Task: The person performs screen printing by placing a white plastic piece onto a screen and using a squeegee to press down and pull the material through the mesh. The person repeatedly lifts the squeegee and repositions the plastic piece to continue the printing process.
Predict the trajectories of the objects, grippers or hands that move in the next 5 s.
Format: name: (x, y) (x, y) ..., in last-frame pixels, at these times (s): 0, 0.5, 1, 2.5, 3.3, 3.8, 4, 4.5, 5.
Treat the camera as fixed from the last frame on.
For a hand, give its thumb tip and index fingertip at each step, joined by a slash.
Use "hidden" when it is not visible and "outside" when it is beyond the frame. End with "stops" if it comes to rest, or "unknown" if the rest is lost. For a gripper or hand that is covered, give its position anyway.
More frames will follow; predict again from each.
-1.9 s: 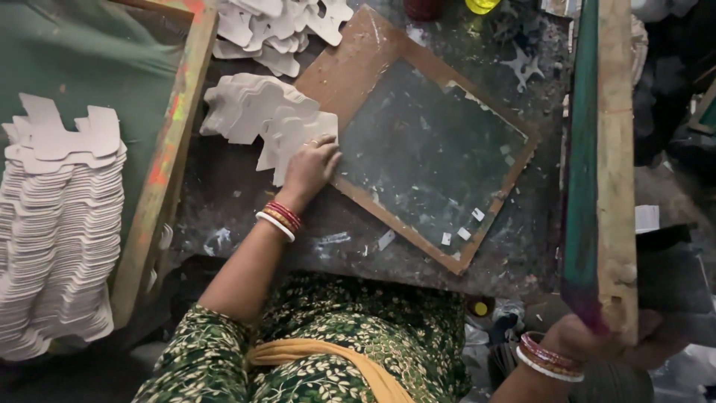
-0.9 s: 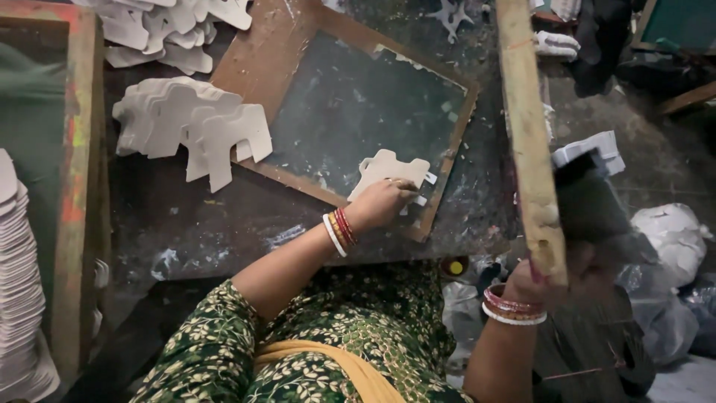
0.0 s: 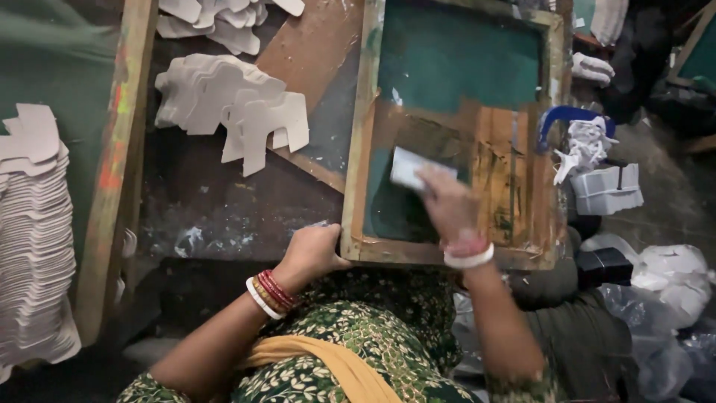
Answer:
wooden screen printing frame with green mesh: (456, 134) (481, 128) (548, 117) (523, 139) (452, 136) (449, 138) (461, 131) (502, 120) (528, 134)
flat squeegee: (421, 171) (483, 232) (611, 246) (570, 239) (414, 178) (404, 240) (429, 231) (559, 236) (592, 250)
white H-shaped plastic piece: (406, 185) (400, 189) (401, 143) hidden hidden hidden hidden hidden hidden
white H-shaped plastic piece: (274, 119) (274, 119) (274, 119) (274, 119) hidden hidden hidden (414, 181) (414, 185)
left hand: (350, 261)/(336, 240) (392, 275)/(398, 244) (366, 134)/(364, 131) (419, 247)/(429, 238) (349, 265)/(336, 240) (349, 271)/(332, 244) (364, 279)/(364, 241) (391, 163)/(387, 156) (394, 170)/(389, 160)
right hand: (422, 186)/(416, 175) (479, 255)/(485, 245) (563, 270)/(601, 274) (551, 263)/(561, 248) (422, 189)/(422, 181) (411, 255)/(400, 240) (441, 253)/(440, 239) (533, 266)/(543, 259) (580, 277)/(588, 276)

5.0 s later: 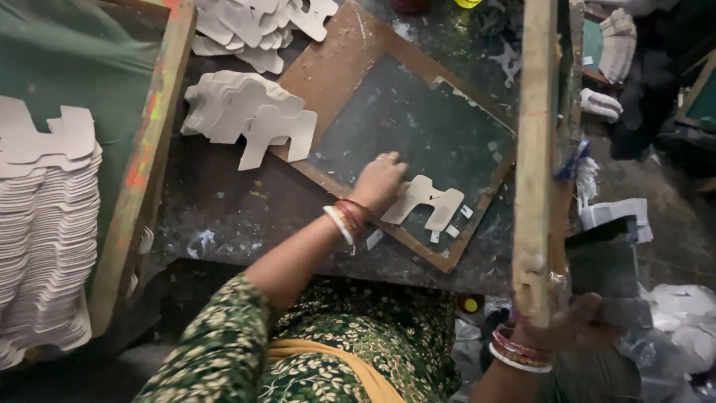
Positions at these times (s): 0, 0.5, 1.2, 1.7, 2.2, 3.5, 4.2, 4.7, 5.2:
wooden screen printing frame with green mesh: (544, 151) (563, 149) (557, 174) (549, 162) (471, 144) (575, 151) (586, 157) (595, 169) (594, 177)
flat squeegee: (606, 272) (627, 282) (623, 279) (607, 264) (426, 204) (643, 270) (657, 281) (671, 282) (664, 287)
white H-shaped plastic piece: (280, 125) (275, 123) (436, 181) (428, 195) hidden (426, 189) hidden hidden hidden
white H-shaped plastic piece: hidden hidden (259, 106) (259, 106) (259, 106) (259, 106) (314, 130) (395, 173) (426, 194)
small stack of white plastic pieces: (232, 103) (232, 103) (232, 103) (232, 103) (232, 103) (232, 103) (228, 118) (250, 111) (250, 111)
left hand: (406, 180)/(402, 170) (319, 152)/(304, 128) (442, 225)/(448, 218) (432, 244)/(438, 234) (370, 267)/(353, 245) (401, 163)/(396, 156) (319, 132)/(291, 98) (406, 217)/(418, 194) (433, 236)/(446, 222)
right hand: (592, 299)/(601, 299) (610, 302)/(641, 292) (611, 305)/(631, 298) (603, 295)/(608, 288) (441, 212)/(442, 201) (580, 302)/(622, 301) (600, 308)/(643, 313) (610, 305)/(649, 318) (615, 318)/(663, 319)

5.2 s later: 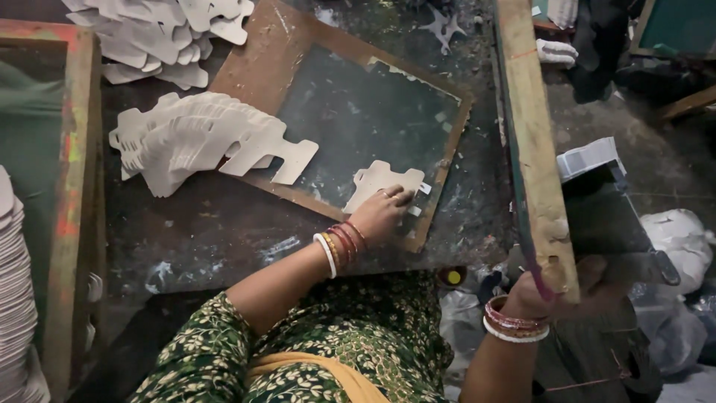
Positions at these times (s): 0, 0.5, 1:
wooden screen printing frame with green mesh: (531, 134) (435, 121) (414, 130)
flat squeegee: (613, 229) (435, 218) (392, 162)
white H-shaped plastic piece: (385, 181) (359, 192) hidden
left hand: (400, 222)/(410, 205) (355, 245)/(368, 239) (327, 277)/(314, 258)
right hand: (573, 269)/(617, 261) (451, 240)/(452, 227) (392, 180)/(386, 167)

